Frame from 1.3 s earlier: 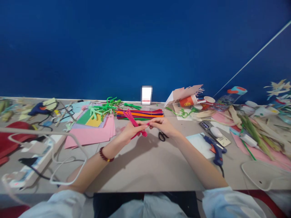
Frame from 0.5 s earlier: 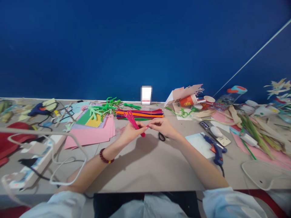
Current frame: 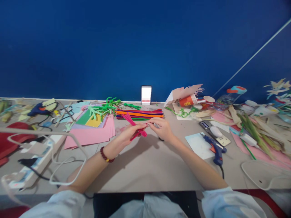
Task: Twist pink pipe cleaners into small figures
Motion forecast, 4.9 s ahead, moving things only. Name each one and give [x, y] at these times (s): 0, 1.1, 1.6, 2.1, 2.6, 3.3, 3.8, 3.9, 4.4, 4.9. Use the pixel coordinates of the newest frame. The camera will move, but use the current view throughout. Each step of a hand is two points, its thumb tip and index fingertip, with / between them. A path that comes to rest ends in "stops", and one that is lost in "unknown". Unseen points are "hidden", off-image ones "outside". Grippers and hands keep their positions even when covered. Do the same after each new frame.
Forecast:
pink pipe cleaner figure: [138, 129] [151, 119] [152, 126] [150, 126] [149, 123] [150, 124] [149, 124] [148, 123] [147, 122] [144, 121]
left hand: [146, 125]/[145, 128] [142, 126]/[146, 122] [145, 125]/[146, 123] [143, 124]/[145, 124] [141, 120]/[141, 121] [142, 121]/[142, 123] [142, 120]/[141, 123] [142, 121]/[142, 121] [145, 124]/[145, 124] [142, 121]/[142, 123]
right hand: [150, 123]/[147, 126] [154, 116]/[153, 114] [151, 122]/[150, 117] [151, 122]/[149, 118] [149, 124]/[147, 122] [148, 122]/[148, 123] [148, 122]/[148, 124] [147, 123]/[147, 125] [151, 124]/[149, 124] [147, 124]/[145, 124]

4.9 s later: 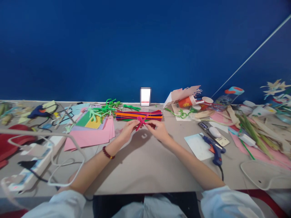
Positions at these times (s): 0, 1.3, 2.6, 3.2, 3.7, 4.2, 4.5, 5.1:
left hand: [141, 122]/[142, 124] [142, 123]/[140, 125] [145, 125]/[144, 122] [144, 125]/[142, 125] [143, 125]/[143, 126] [145, 126]/[144, 127] stops

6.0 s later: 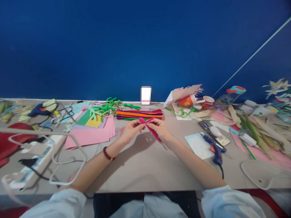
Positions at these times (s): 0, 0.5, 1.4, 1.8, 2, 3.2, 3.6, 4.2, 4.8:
left hand: [146, 125]/[144, 126] [146, 125]/[145, 127] [146, 124]/[145, 127] [145, 124]/[145, 127] [145, 124]/[146, 127] [145, 124]/[145, 127] [143, 129]/[145, 129] [142, 125]/[144, 126] [147, 122]/[150, 119]
right hand: [147, 123]/[148, 125] [147, 124]/[148, 125] [148, 124]/[148, 124] [150, 123]/[146, 120] [149, 124]/[146, 123] [147, 124]/[147, 119] [146, 125]/[147, 124] [163, 114]/[159, 113] [161, 110]/[161, 111]

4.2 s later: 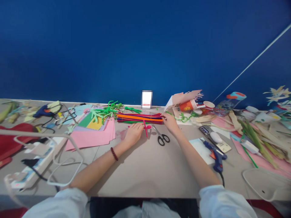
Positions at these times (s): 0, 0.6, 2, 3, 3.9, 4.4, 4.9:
pink pipe cleaner figure: [146, 128] [151, 124] [150, 119] [145, 114] [150, 116] stops
long pink pipe cleaner: hidden hidden [225, 114] [158, 141] [158, 152] stops
left hand: [142, 129]/[144, 129] [147, 125]/[150, 123] [148, 121]/[149, 123] [145, 115]/[144, 117] [149, 119]/[149, 119] stops
right hand: [163, 118]/[160, 117] [162, 114]/[161, 115] [263, 95]/[258, 96] [147, 120]/[147, 121] [150, 118]/[151, 120] [150, 118]/[152, 119] [150, 118]/[151, 117]

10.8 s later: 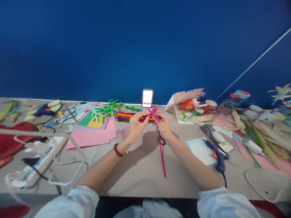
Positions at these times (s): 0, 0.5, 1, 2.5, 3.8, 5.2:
pink pipe cleaner figure: [152, 114] [152, 114] [152, 114] [150, 117] [150, 117] [150, 120]
long pink pipe cleaner: [161, 147] [159, 147] [159, 148] [165, 144] [161, 145] [173, 156]
right hand: [153, 116]/[154, 117] [153, 116]/[154, 118] [152, 117]/[153, 118] [153, 116]/[153, 116] [152, 116]/[151, 116] [150, 120]/[150, 122]

